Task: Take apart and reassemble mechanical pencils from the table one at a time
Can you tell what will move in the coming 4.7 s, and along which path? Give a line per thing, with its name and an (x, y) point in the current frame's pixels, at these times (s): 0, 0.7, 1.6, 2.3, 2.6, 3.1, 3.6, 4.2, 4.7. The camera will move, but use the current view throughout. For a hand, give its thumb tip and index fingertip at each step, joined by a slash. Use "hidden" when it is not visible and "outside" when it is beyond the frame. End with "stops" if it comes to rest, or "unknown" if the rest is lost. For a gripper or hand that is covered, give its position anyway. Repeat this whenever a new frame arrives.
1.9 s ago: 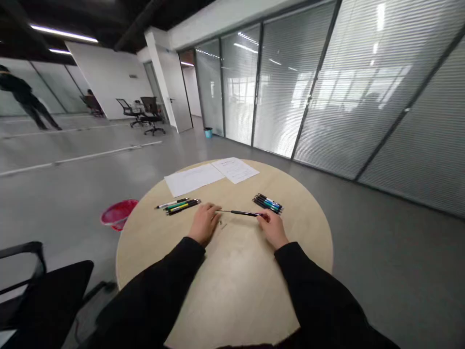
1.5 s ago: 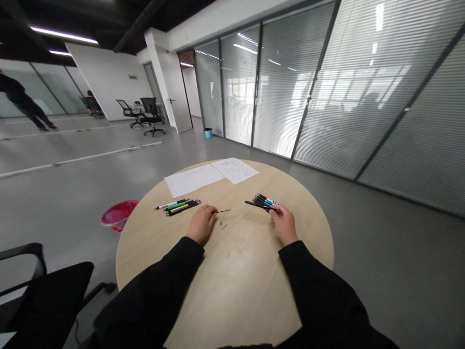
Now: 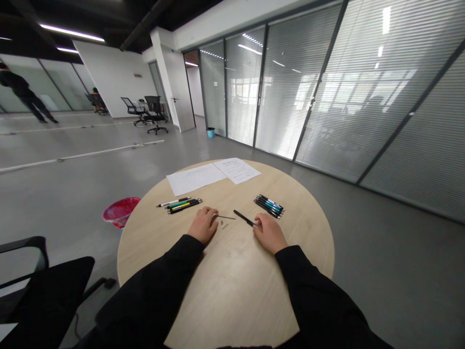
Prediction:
black mechanical pencil barrel: (245, 218) (245, 219) (246, 216) (250, 212) (250, 211) (250, 210) (250, 209) (245, 215) (242, 217)
thin pencil refill tube: (225, 217) (225, 217) (227, 217) (229, 214) (225, 207) (225, 206) (226, 207) (227, 213) hidden
left hand: (217, 221)/(219, 215) (214, 221)/(218, 215) (220, 216)/(222, 220) (220, 215)/(221, 217) (215, 212)/(219, 213) (215, 213)/(219, 213) (215, 212)/(219, 212) (221, 212)/(223, 214) (226, 215)/(224, 210)
right hand: (257, 226)/(255, 222) (260, 223)/(257, 223) (259, 223)/(258, 225) (261, 220)/(259, 220) (261, 220)/(259, 219) (262, 217)/(259, 216) (262, 217)/(259, 216) (260, 218)/(257, 218) (256, 221)/(252, 220)

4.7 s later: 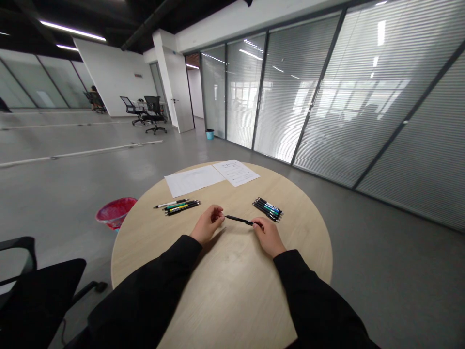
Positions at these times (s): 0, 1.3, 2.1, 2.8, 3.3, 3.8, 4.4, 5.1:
left hand: (225, 217)/(223, 213) (223, 226)/(221, 228) (222, 224)/(223, 227) (219, 218)/(219, 222) (220, 219)/(219, 222) (221, 220)/(222, 222) (224, 222)/(223, 219) (224, 221)/(223, 223)

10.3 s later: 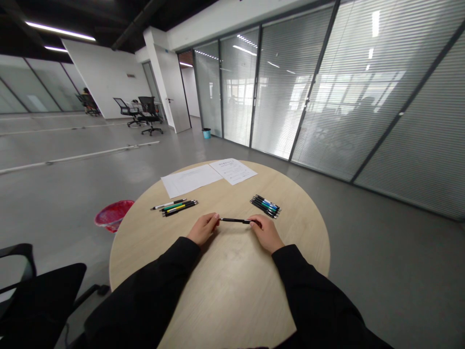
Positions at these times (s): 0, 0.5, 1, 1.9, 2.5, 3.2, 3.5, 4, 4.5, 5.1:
left hand: (220, 215)/(217, 227) (223, 219)/(219, 223) (223, 218)/(218, 226) (220, 214)/(217, 227) (223, 218)/(220, 224) (224, 220)/(220, 224) (225, 224)/(222, 221) (221, 215)/(217, 229) (224, 219)/(219, 224) (223, 223)/(220, 226)

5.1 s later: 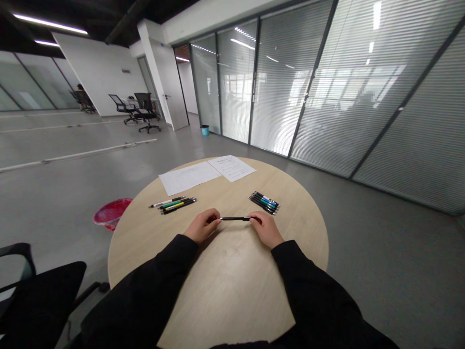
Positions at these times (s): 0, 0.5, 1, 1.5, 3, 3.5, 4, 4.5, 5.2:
silver cone pencil tip: (220, 219) (221, 218) (220, 219) (220, 218) (220, 219) (220, 218) (219, 216) (218, 214) (224, 202)
left hand: (222, 220)/(219, 223) (222, 220)/(219, 223) (224, 223)/(221, 219) (223, 221)/(218, 222) (222, 215)/(221, 227) (224, 220)/(220, 224) (224, 220)/(222, 229) (221, 214)/(218, 219) (227, 208)/(227, 205)
right hand: (252, 219)/(247, 218) (250, 219)/(250, 215) (250, 215)/(249, 218) (251, 215)/(249, 218) (251, 215)/(250, 218) (251, 215)/(249, 218) (251, 215)/(249, 218) (248, 221)/(246, 222) (233, 240)/(225, 236)

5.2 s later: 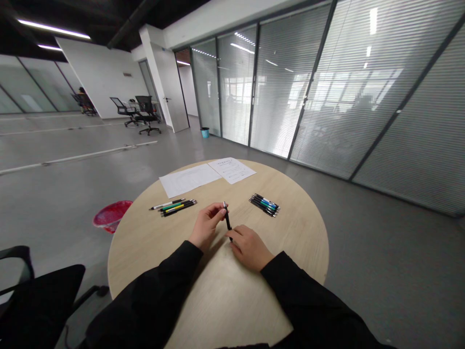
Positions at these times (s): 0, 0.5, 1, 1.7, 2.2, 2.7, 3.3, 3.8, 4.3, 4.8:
black mechanical pencil barrel: (228, 223) (228, 224) (228, 225) (228, 224) (227, 224) (227, 225) (227, 224) (225, 223) (225, 219) (234, 216)
silver cone pencil tip: (225, 205) (226, 205) (227, 207) (227, 207) (226, 207) (226, 206) (226, 206) (223, 205) (211, 206) hidden
left hand: (227, 210)/(227, 208) (229, 212)/(228, 210) (230, 214)/(228, 213) (230, 214)/(231, 214) (229, 214)/(227, 215) (230, 214)/(227, 216) (230, 214)/(227, 216) (228, 212)/(225, 214) (217, 207)/(214, 213) (221, 211)/(218, 216)
right hand: (233, 243)/(225, 238) (231, 242)/(226, 241) (232, 242)/(228, 241) (231, 244)/(226, 243) (230, 244)/(226, 243) (229, 244)/(226, 244) (230, 244)/(227, 245) (232, 244)/(226, 244) (238, 233)/(231, 230) (247, 221)/(246, 220)

